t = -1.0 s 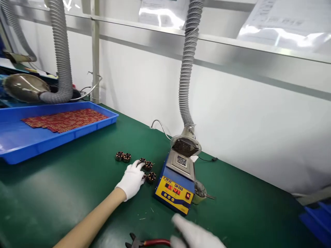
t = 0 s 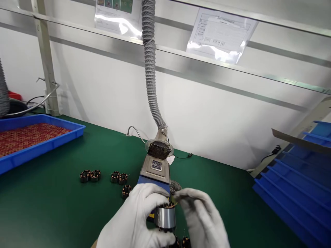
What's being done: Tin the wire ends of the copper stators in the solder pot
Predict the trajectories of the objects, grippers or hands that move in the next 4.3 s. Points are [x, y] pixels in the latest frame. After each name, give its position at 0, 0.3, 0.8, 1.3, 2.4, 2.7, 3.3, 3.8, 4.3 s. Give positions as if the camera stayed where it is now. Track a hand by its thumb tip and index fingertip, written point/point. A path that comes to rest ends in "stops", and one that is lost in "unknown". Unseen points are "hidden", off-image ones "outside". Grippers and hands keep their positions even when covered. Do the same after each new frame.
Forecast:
copper-wound stator: [165, 216] [166, 206] [165, 211] [163, 211] [162, 217] [161, 215] [158, 216] [162, 214] [155, 217]
left hand: [169, 241]/[169, 210] [169, 221]/[174, 197] [163, 235]/[171, 197] [159, 212]/[166, 208] [155, 192]/[154, 198] [161, 202]/[160, 198] [141, 177]/[140, 173] [143, 181]/[142, 173] [155, 196]/[154, 190]
right hand: [195, 202]/[189, 192] [167, 207]/[162, 187] [171, 206]/[161, 195] [165, 208]/[156, 192] [170, 207]/[154, 204] unknown

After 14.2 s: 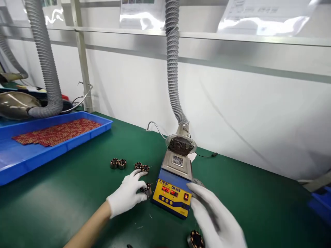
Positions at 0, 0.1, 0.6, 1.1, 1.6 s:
copper-wound stator: [146, 190] [157, 195] [200, 207] [192, 198] [183, 195]
left hand: [144, 195]/[147, 192] [151, 199]/[154, 197] [206, 222]/[207, 196] [199, 208]/[201, 187] [178, 173]/[184, 176]

